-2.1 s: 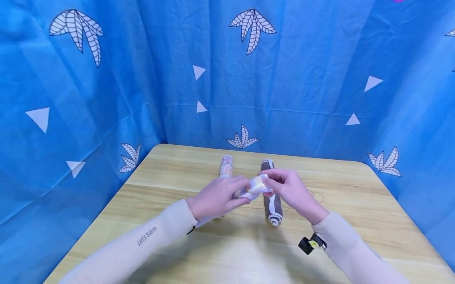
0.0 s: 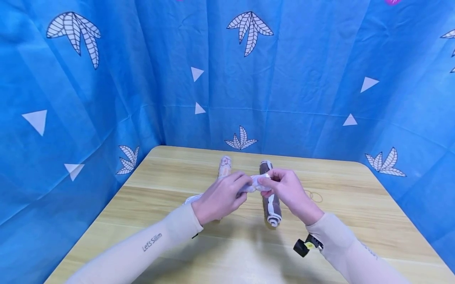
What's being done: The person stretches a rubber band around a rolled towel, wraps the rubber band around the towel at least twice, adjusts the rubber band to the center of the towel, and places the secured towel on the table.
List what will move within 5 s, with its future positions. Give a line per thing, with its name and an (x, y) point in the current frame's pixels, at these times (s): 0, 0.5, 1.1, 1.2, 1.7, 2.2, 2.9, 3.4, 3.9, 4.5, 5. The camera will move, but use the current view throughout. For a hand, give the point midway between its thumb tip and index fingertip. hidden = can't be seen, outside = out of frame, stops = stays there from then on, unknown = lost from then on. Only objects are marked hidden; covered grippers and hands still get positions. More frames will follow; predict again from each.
left hand: (247, 189) (245, 194) (243, 194) (242, 192) (242, 192) (246, 191) (241, 196) (241, 189) (247, 191) (247, 189) (239, 201)

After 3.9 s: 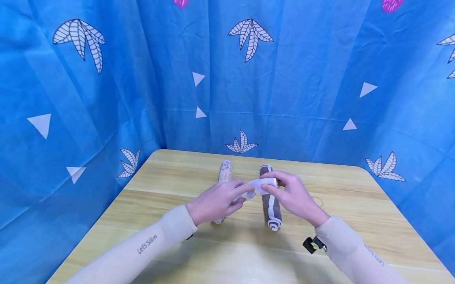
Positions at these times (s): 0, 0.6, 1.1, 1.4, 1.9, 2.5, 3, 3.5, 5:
left hand: (248, 194) (248, 192) (240, 203) (238, 200) (238, 198) (244, 196) (247, 191) (243, 197) (241, 194)
right hand: (258, 183) (256, 184) (259, 184) (256, 180) (252, 192) (255, 185) (258, 180) (255, 183) (259, 187)

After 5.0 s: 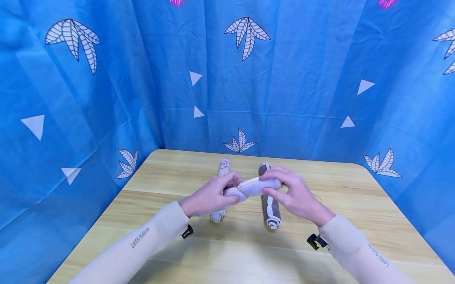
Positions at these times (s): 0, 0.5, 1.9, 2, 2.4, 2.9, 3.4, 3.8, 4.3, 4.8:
right hand: (259, 186) (262, 177) (259, 178) (259, 180) (262, 183) (264, 178) (262, 180) (262, 180) (262, 182) (264, 176)

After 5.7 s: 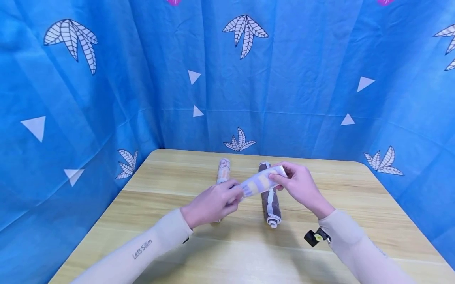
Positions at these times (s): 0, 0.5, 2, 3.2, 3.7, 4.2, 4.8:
purple striped rolled towel: (238, 193) (233, 189) (192, 178) (189, 183) stops
yellow rubber band: hidden (234, 188) (195, 177) hidden hidden hidden hidden
left hand: (236, 202) (233, 187) (193, 171) (190, 176) (203, 175) (218, 177) (219, 177)
right hand: (266, 174) (270, 167) (270, 179) (271, 184) (273, 185) (275, 189) (285, 191)

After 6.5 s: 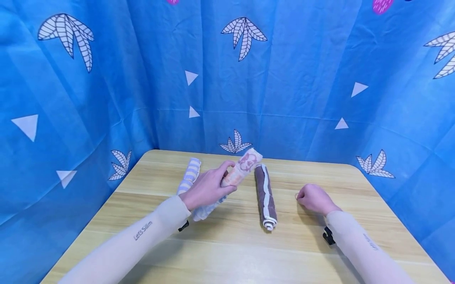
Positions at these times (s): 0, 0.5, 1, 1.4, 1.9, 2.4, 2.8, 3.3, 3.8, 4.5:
cartoon print rolled towel: (226, 185) (224, 188) (224, 190) (225, 193) (226, 195) (225, 195) (224, 195) (226, 198) (230, 202) (230, 206)
yellow rubber band: (299, 196) (297, 197) (294, 198) (292, 200) (285, 193) (276, 191) (273, 189) (269, 187) (268, 190) (264, 189)
left hand: (234, 177) (233, 182) (231, 184) (233, 188) (238, 189) (238, 189) (237, 189) (239, 194) (243, 199) (240, 204)
right hand: (296, 202) (297, 201) (293, 201) (291, 205) (284, 191) (275, 183) (270, 181) (266, 186) (262, 187) (255, 189)

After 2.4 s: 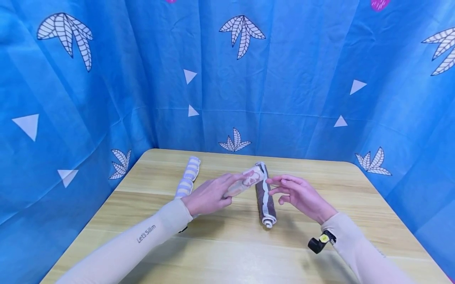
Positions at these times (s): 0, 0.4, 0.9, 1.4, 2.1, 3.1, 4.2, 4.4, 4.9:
cartoon print rolled towel: (225, 192) (224, 193) (225, 196) (229, 199) (229, 203) (232, 207) (227, 205) (229, 208) (231, 216)
yellow rubber band: (274, 189) (272, 186) (268, 185) (267, 187) (263, 186) (254, 190) (239, 187) (241, 193) (246, 191)
left hand: (237, 187) (237, 187) (238, 192) (242, 197) (240, 202) (249, 200) (237, 185) (240, 189) (244, 195)
right hand: (274, 180) (269, 179) (265, 183) (261, 184) (254, 186) (248, 191) (249, 196) (247, 202) (269, 166)

